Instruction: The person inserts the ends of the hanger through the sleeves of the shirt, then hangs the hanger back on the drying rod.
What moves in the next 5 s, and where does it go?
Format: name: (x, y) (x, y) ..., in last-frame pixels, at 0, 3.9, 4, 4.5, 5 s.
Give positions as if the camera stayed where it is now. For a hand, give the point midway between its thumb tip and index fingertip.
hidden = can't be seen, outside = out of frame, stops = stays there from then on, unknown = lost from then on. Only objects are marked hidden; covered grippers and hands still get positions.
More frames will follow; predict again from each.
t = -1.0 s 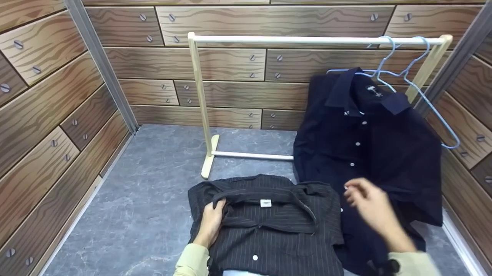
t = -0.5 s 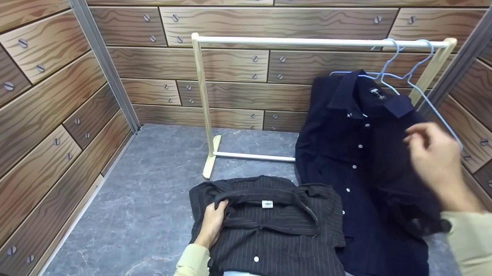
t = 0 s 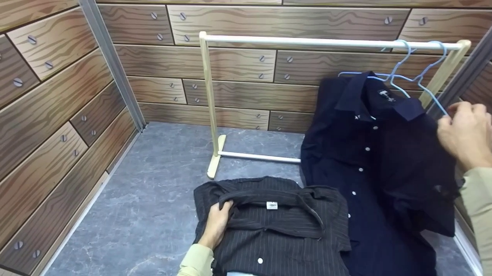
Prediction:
light blue wire hanger: (420, 81) (396, 135) (385, 139) (345, 162) (317, 176)
left hand: (241, 204) (244, 203) (245, 201) (249, 193) (255, 193)
right hand: (452, 118) (442, 169) (433, 171) (392, 187) (361, 197)

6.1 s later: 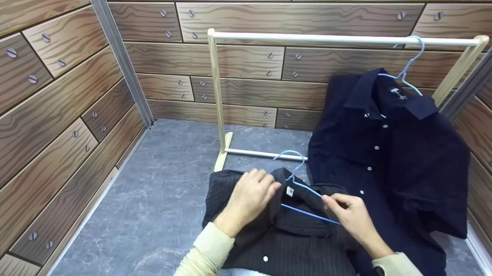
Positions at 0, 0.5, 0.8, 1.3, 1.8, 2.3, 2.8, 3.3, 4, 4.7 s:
light blue wire hanger: (292, 179) (284, 181) (279, 177) (270, 168) (267, 170) (267, 172) (278, 173) (288, 172) (291, 173) (303, 160)
dark gray pinstriped shirt: (277, 228) (277, 229) (276, 229) (275, 228) (276, 229) (278, 230) (280, 232) (281, 232) (282, 232) (289, 226)
left hand: (282, 187) (279, 181) (274, 178) (267, 172) (264, 173) (264, 177) (273, 176) (283, 177) (285, 177) (288, 162)
right hand: (329, 204) (324, 203) (324, 200) (327, 212) (336, 212) (353, 201) (343, 195) (306, 202) (322, 184) (334, 180)

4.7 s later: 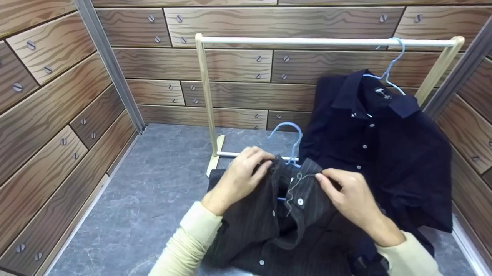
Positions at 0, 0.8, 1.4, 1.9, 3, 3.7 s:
light blue wire hanger: (292, 160) (321, 123) (317, 85) (309, 81) (334, 53) (323, 76)
dark gray pinstriped shirt: (281, 226) (288, 199) (295, 173) (300, 170) (318, 148) (307, 161)
left hand: (278, 164) (270, 135) (266, 105) (268, 103) (215, 58) (211, 60)
right hand: (323, 180) (349, 148) (359, 113) (373, 113) (382, 87) (364, 112)

